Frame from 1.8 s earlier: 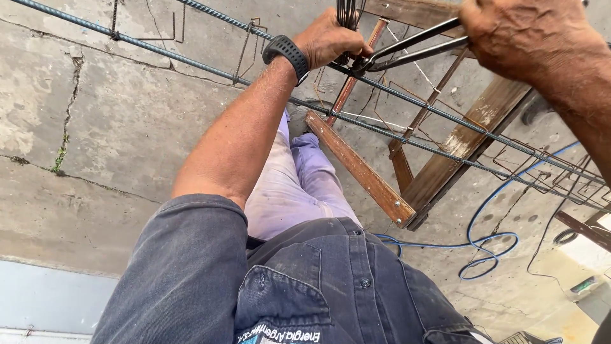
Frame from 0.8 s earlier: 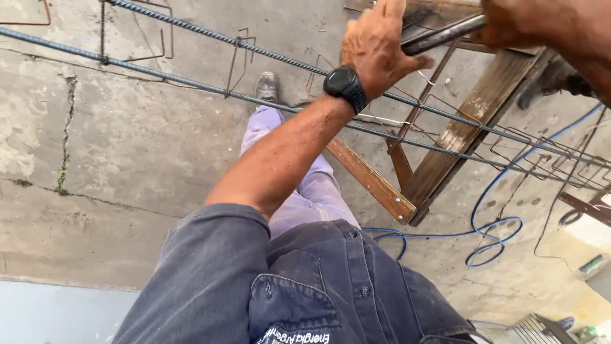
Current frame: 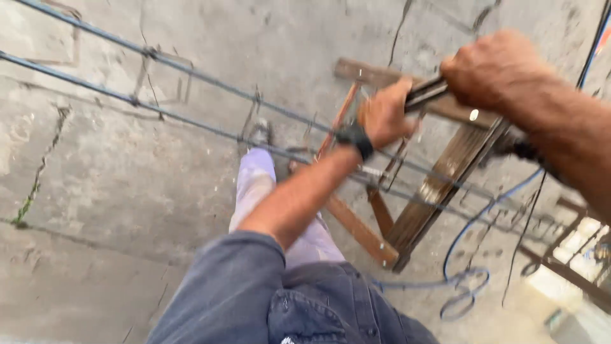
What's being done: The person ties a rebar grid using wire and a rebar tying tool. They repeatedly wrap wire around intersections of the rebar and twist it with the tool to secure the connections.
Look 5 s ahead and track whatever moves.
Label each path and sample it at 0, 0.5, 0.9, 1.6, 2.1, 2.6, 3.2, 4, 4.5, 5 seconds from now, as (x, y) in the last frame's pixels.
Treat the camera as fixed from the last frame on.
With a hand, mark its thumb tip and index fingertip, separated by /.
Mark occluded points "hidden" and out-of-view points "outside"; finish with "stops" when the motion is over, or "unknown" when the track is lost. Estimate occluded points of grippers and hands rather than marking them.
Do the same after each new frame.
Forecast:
long-handled steel tying pincers: (420, 96) (415, 89) (438, 134) (451, 231) (437, 264) (488, 315) (486, 232) outside stops
coil of dark tie wire: (390, 118) (364, 126) (416, 115) (408, 210) (426, 261) (330, 248) (283, 254) (339, 315) (320, 316) (313, 302)
left hand: (418, 126)/(412, 94) (413, 122)/(400, 113) (432, 152)/(413, 119) (419, 214)/(440, 198) (448, 266)/(438, 264) (348, 236)/(345, 240) (301, 240)/(292, 240) (366, 324)/(357, 295) (344, 325)/(329, 304) (330, 307)/(318, 289)
right hand: (458, 79)/(474, 86) (454, 54)/(451, 64) (447, 158)/(480, 159) (452, 238)/(443, 239) (422, 274)/(415, 273) (429, 305)/(439, 292) (459, 201)/(457, 202) (371, 301)/(367, 301) (401, 319)/(388, 317) (385, 316)/(377, 315)

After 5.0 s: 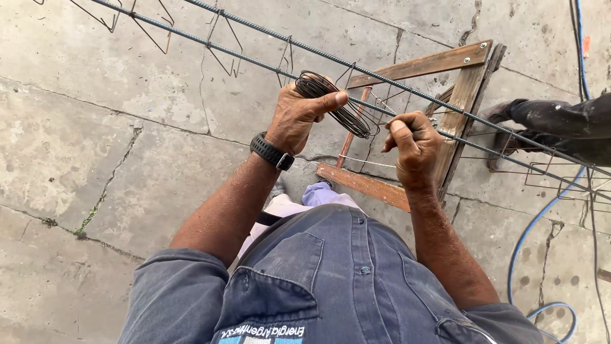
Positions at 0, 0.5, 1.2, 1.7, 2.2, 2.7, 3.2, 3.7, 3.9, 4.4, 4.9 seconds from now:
coil of dark tie wire: (332, 103) (329, 110) (324, 118) (322, 130) (314, 101) (255, 60) (275, 85) (322, 162) (350, 191) (374, 188) hidden
left hand: (345, 97)/(335, 92) (364, 112)/(346, 105) (349, 97)/(342, 119) (341, 92)/(337, 115) (319, 70)/(328, 82) (205, 3)/(236, 30) (242, 40)/(266, 62) (298, 165)/(318, 160) (349, 203)/(340, 195) (378, 201)/(368, 206) (323, 192)/(303, 196)
right hand: (396, 120)/(390, 125) (374, 102)/(375, 92) (385, 83)/(375, 75) (400, 99)/(391, 96) (444, 73)/(433, 76) (358, 168)/(355, 175) (352, 188)/(377, 207) (454, 182)/(466, 188) (463, 184)/(477, 188) (464, 154)/(473, 161) (442, 171)/(461, 168)

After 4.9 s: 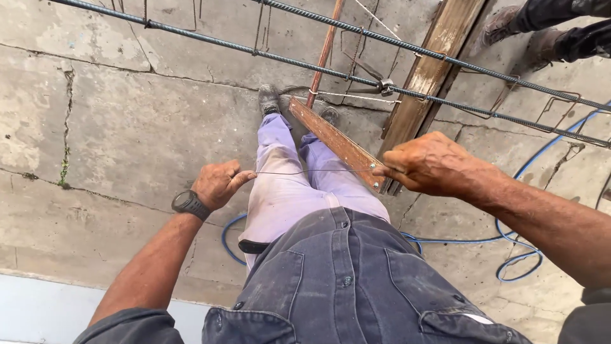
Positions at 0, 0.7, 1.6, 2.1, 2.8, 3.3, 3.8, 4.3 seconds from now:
left hand: (252, 177)/(230, 181) (290, 115)/(306, 102) (331, 92)/(342, 66) (348, 82)/(342, 80) (340, 79)/(341, 76) (347, 82)/(341, 70) (349, 77)/(338, 79) (348, 80)/(338, 80)
right hand: (378, 175)/(406, 169) (378, 58)/(385, 55) (363, 57)/(377, 39) (368, 51)/(379, 63) (349, 97)/(350, 106) (354, 88)/(353, 66) (354, 71)/(351, 77) (342, 66)/(347, 76)

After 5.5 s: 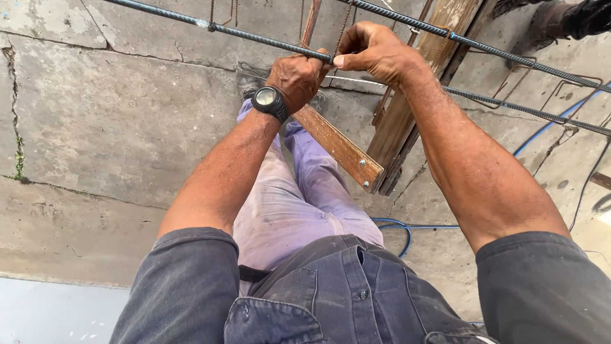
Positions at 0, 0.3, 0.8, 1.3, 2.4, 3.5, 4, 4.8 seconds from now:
long-handled steel tying pincers: (389, 68) (389, 68) (389, 68) (389, 68) (360, 138) (327, 124) (318, 125) (316, 125)
coil of dark tie wire: (254, 72) hidden hidden hidden (240, 203) (237, 213) (241, 218) (294, 207)
left hand: (330, 63)/(319, 60) (326, 67)/(325, 59) (323, 80)/(324, 86) (328, 84)/(326, 96) (322, 109)/(319, 117) (318, 106)/(320, 116) (315, 115)/(316, 117) (351, 107)/(329, 115)
right hand: (334, 63)/(341, 52) (325, 66)/(341, 64) (327, 59)/(341, 55) (326, 58)/(332, 53) (330, 171)/(337, 161) (314, 142)/(320, 123) (308, 135)/(300, 139) (282, 173)/(293, 164)

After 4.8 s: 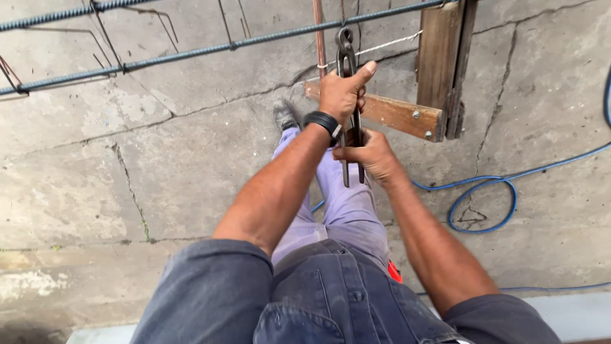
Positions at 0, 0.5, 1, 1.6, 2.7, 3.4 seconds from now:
long-handled steel tying pincers: (350, 100) (345, 93) (341, 102) (341, 96) (359, 119) (487, 8)
coil of dark tie wire: (357, 182) (381, 172) (356, 193) (341, 198) hidden hidden
left hand: (374, 64)/(357, 82) (381, 80)/(354, 87) (360, 79)/(349, 94) (382, 91)/(341, 90) (372, 123)/(368, 124) (370, 135)/(363, 160)
right hand: (335, 155)/(342, 143) (346, 151)/(348, 138) (335, 144)/(339, 134) (333, 158)/(339, 164) (368, 162)/(360, 172) (458, 80)/(437, 57)

